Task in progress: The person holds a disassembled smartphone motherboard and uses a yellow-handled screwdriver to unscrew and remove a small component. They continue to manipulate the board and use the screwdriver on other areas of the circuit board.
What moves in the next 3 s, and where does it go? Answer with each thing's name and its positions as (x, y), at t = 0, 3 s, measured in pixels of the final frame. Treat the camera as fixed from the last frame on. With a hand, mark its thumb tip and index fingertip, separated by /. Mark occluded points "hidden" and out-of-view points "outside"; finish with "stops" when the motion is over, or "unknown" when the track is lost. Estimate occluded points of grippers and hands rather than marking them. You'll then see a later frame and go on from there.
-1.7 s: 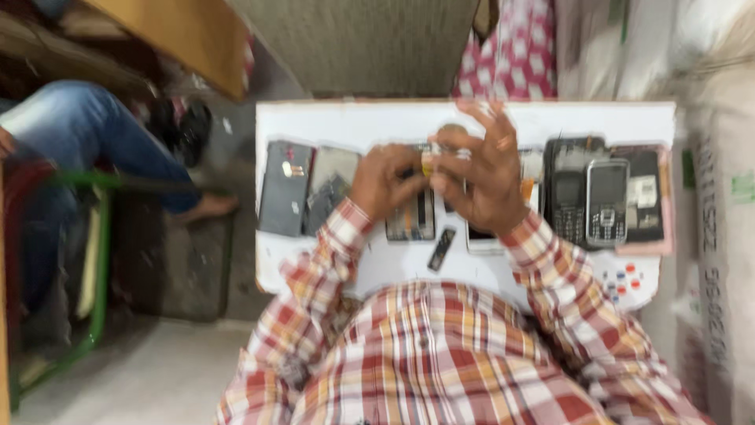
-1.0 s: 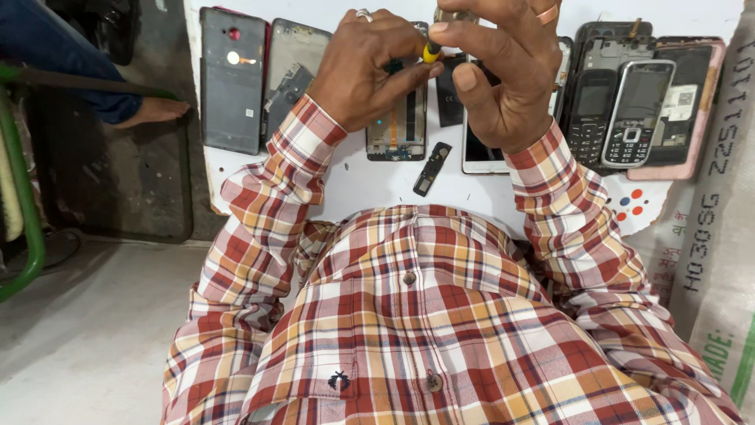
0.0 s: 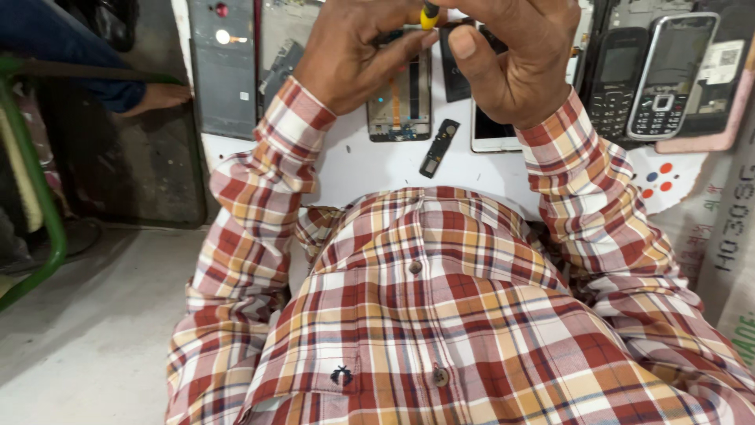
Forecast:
left hand: (432, 36)/(434, 17) (407, 93)/(379, 46)
right hand: (464, 37)/outside (467, 21)/(495, 11)

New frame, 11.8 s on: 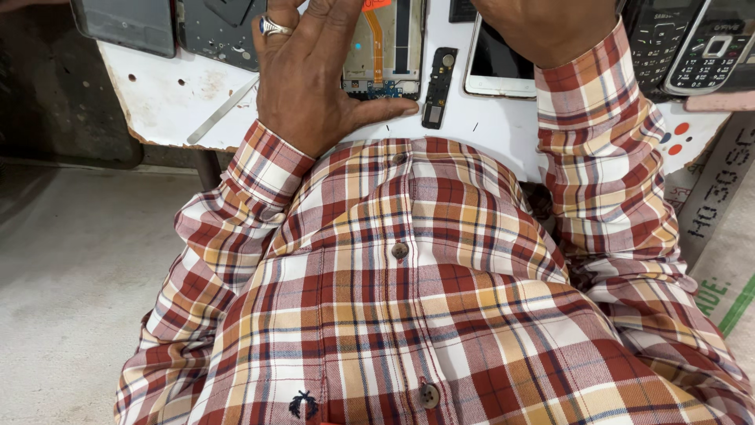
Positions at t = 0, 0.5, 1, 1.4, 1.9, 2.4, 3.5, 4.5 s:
disassembled smartphone with exposed motherboard: (383, 29) (383, 43) (397, 8) (395, 6) (389, 9) (389, 8) (384, 16) (385, 25)
left hand: (401, 116)/outside (402, 117)/(360, 3) (423, 115)/outside (422, 122)/outside (415, 127)/outside (412, 127)/outside (417, 132)/outside (416, 143)/outside

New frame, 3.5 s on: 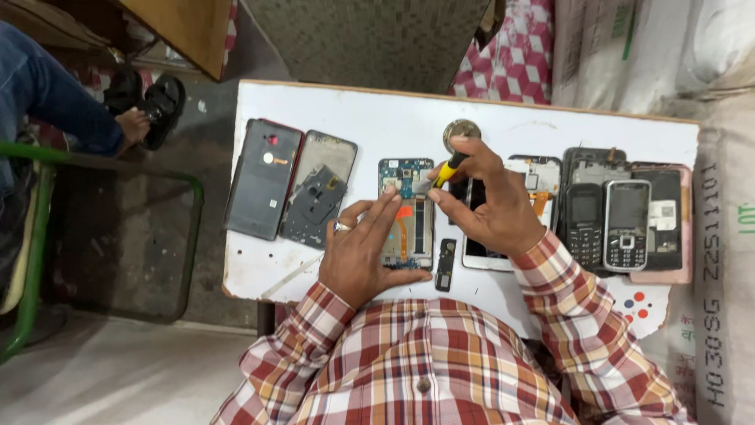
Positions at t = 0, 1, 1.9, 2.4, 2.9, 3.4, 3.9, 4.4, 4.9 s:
right hand: (435, 194)/(457, 138) (434, 197)/(461, 133) (432, 192)/(460, 140) (439, 197)/(453, 147) (436, 196)/(445, 154) (429, 193)/(453, 144) (433, 200)/(446, 153) (437, 196)/(450, 152) (433, 191)/(459, 144)

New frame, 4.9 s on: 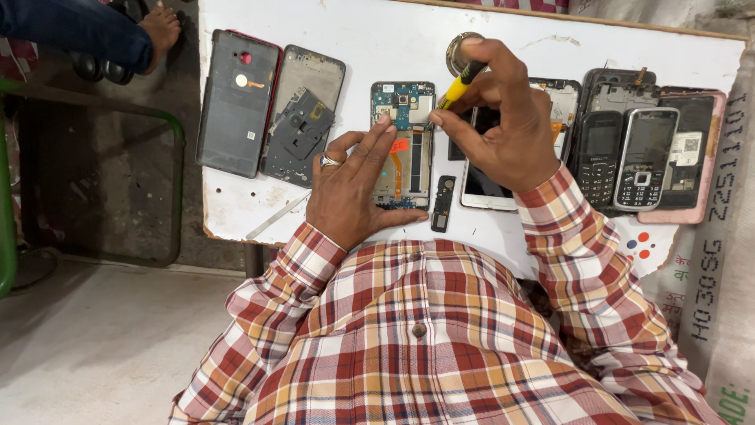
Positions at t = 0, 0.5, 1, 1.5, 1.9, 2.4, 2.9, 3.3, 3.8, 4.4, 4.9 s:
disassembled smartphone with exposed motherboard: (401, 146) (399, 144) (405, 148) (413, 147) (423, 162) (388, 145) (381, 162) stops
yellow-handled screwdriver: (458, 89) (478, 77) (510, 49) (508, 44) (508, 52) (433, 119) (424, 148) (419, 154) (422, 159) (422, 152) (420, 153)
left hand: (424, 226)/(391, 131) (424, 224)/(390, 129) (404, 154)/(384, 72) (408, 142)/(381, 91) (413, 151)/(380, 106) (379, 112)/(338, 58) (376, 129)/(344, 77) (375, 130)/(347, 81) (378, 131)/(353, 80) (374, 108)/(373, 78) (374, 108)/(371, 75)
right hand: (435, 117)/(471, 51) (466, 102)/(511, 40) (504, 73)/(535, 18) (500, 74)/(491, 53) (504, 71)/(495, 36) (442, 157)/(430, 160) (437, 183)/(431, 191) (432, 191)/(427, 196) (431, 195)/(431, 201) (430, 175)/(422, 188) (428, 180)/(420, 189)

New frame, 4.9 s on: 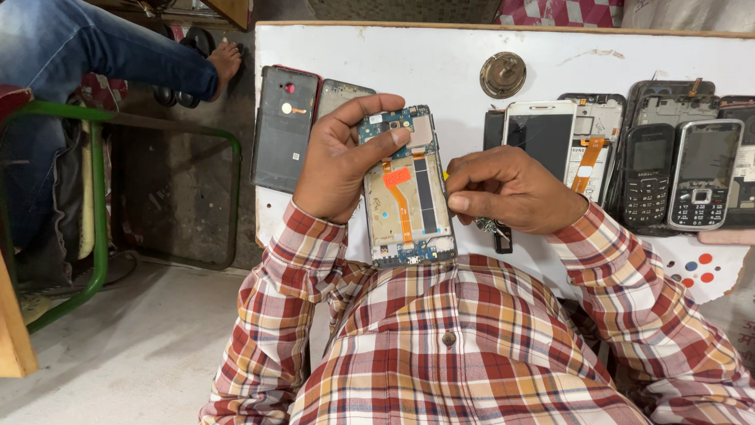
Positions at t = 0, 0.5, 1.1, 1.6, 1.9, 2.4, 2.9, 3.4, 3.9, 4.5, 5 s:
disassembled smartphone with exposed motherboard: (406, 187) (397, 200) (408, 210) (415, 210) (423, 216) (407, 212) (399, 207) (396, 210) (340, 177) (396, 214) (391, 197)
yellow-handled screwdriver: (447, 177) (439, 167) (429, 155) (429, 155) (429, 155) (429, 155) (429, 155) (429, 155) (432, 164) (496, 115) (509, 141)
left hand: (403, 136)/(402, 104) (396, 165)/(387, 121) (403, 159)/(400, 129) (415, 170)/(414, 137) (423, 177)/(421, 145) (396, 161)/(396, 133) (389, 151)/(388, 124) (393, 156)/(389, 131) (322, 139)/(309, 114) (398, 193)/(388, 154) (400, 203)/(397, 174)
right hand: (455, 204)/(448, 212) (438, 210)/(440, 194) (438, 190)/(440, 180) (441, 188)/(443, 174) (442, 187)/(450, 179) (444, 188)/(437, 178) (437, 197)/(426, 176) (437, 196)/(430, 189) (427, 189)/(435, 149) (491, 144)/(482, 119) (486, 156)/(505, 126)

